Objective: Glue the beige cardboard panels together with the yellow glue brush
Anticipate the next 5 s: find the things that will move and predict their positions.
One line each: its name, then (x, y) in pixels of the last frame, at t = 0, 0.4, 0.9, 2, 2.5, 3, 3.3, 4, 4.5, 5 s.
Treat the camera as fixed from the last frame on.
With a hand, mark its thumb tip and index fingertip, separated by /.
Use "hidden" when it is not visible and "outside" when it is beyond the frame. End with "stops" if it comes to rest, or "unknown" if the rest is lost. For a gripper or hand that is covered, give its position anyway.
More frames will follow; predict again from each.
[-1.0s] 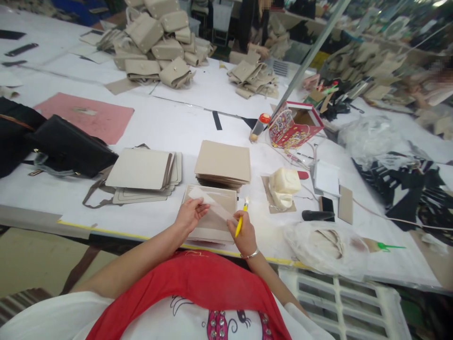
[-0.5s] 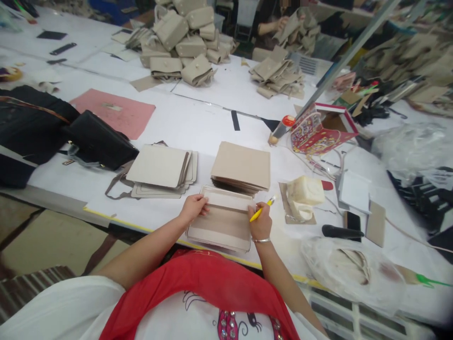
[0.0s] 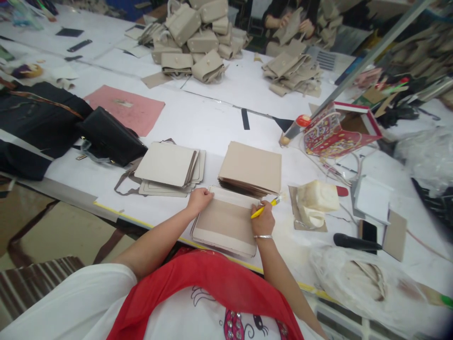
yellow glue brush: (264, 209) (265, 208) (276, 210) (298, 236) (327, 229) (247, 159) (263, 141) (288, 198) (288, 179) (263, 155)
light grey panel: (166, 163) (166, 163) (166, 163) (205, 217) (228, 220) (235, 228) stops
left hand: (213, 194)/(209, 199) (214, 195)/(209, 200) (209, 192)/(203, 197) (194, 240)/(212, 237) (239, 261)/(247, 240) (265, 200)/(266, 181) (264, 200)/(266, 181) (261, 191)/(263, 182) (261, 189)/(262, 184) (265, 184)/(260, 180)
right hand: (254, 206)/(261, 202) (255, 207)/(261, 203) (263, 209)/(273, 205) (283, 228)/(293, 224) (333, 230)/(328, 215) (244, 153)/(245, 157) (258, 137)/(258, 143) (282, 197)/(279, 190) (283, 178)/(278, 169) (255, 151)/(249, 152)

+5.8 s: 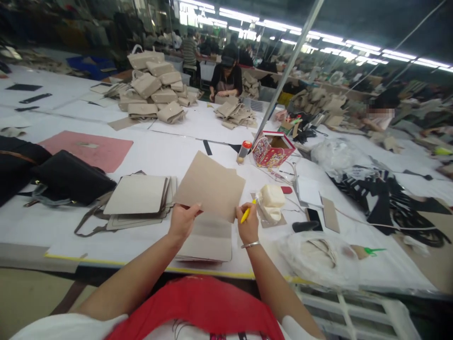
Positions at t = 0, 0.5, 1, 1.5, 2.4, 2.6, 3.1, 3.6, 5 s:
yellow glue brush: (248, 211) (241, 235) (236, 233) (237, 232) (234, 230) (235, 227) (231, 218) (230, 213) (255, 246)
beige cardboard panel: (210, 186) (204, 227) (203, 225) (204, 225) (203, 226) (203, 224) (203, 230) stops
left hand: (203, 203)/(200, 196) (178, 229)/(176, 234) (177, 226)/(176, 231) (178, 227)/(176, 232) (176, 228)/(174, 230) (177, 227)/(174, 230) (190, 219)/(193, 212) (202, 229)/(207, 223) (209, 239)/(211, 230)
right hand: (237, 207)/(242, 207) (232, 236)/(235, 236) (227, 233)/(231, 233) (229, 234)/(230, 232) (227, 234)/(229, 230) (226, 233)/(229, 231) (223, 223)/(224, 217) (226, 212)/(227, 205) (250, 251)/(253, 245)

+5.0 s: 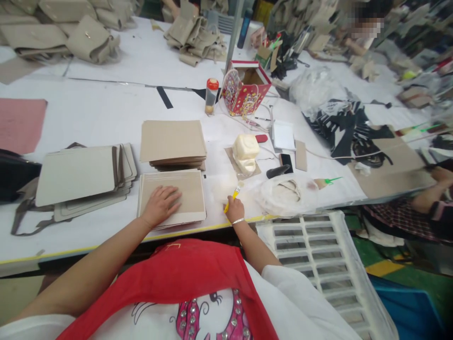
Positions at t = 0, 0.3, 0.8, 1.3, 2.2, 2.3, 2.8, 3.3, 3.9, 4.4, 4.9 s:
yellow glue brush: (231, 199) (235, 197) (227, 200) (233, 189) (197, 175) (204, 174) (167, 171) (195, 185) (199, 173) stops
narrow pale strip: hidden hidden hidden (213, 194) (178, 201) (177, 201) (175, 205) (166, 203) (168, 177) stops
left hand: (178, 204)/(180, 195) (178, 204)/(181, 195) (175, 205)/(179, 196) (196, 199)/(194, 177) (170, 201)/(172, 204) (170, 201)/(172, 204) (170, 200)/(172, 203) (167, 197)/(169, 202) (146, 178)/(141, 186) (144, 176)/(142, 183) (146, 176)/(144, 183)
right hand: (227, 204)/(230, 198) (233, 199)/(232, 195) (223, 205)/(222, 201) (221, 188)/(226, 183) (197, 165)/(195, 172) (203, 167)/(202, 173) (158, 167)/(161, 171) (183, 192)/(191, 185) (190, 175)/(196, 171) stops

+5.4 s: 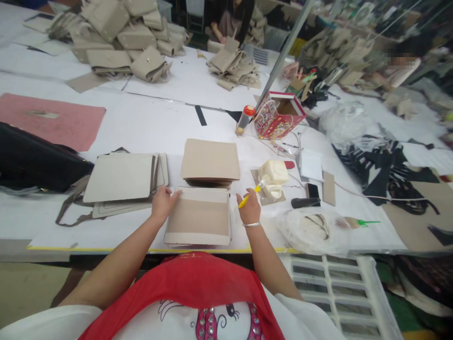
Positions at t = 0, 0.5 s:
yellow glue brush: (249, 196) (298, 193)
left hand: (179, 192)/(172, 193) (212, 215)/(216, 207)
right hand: (240, 196)/(248, 190) (297, 189)/(293, 194)

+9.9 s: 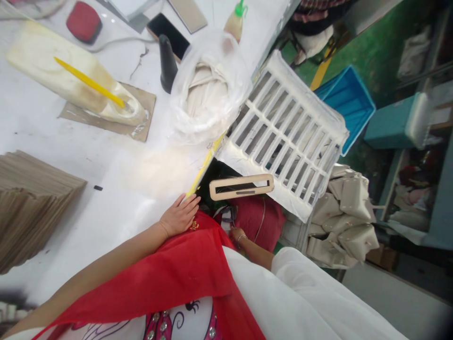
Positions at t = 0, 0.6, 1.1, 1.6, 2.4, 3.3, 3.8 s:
slotted wooden template: (241, 187) (241, 187) (241, 187) (241, 187) (241, 187) (241, 189) (253, 182)
left hand: (194, 217)/(201, 208) (188, 218)/(196, 209) (188, 216)/(195, 207) (190, 209)/(199, 205) (193, 218)/(196, 207) (174, 252)/(154, 249) (173, 251)/(153, 250)

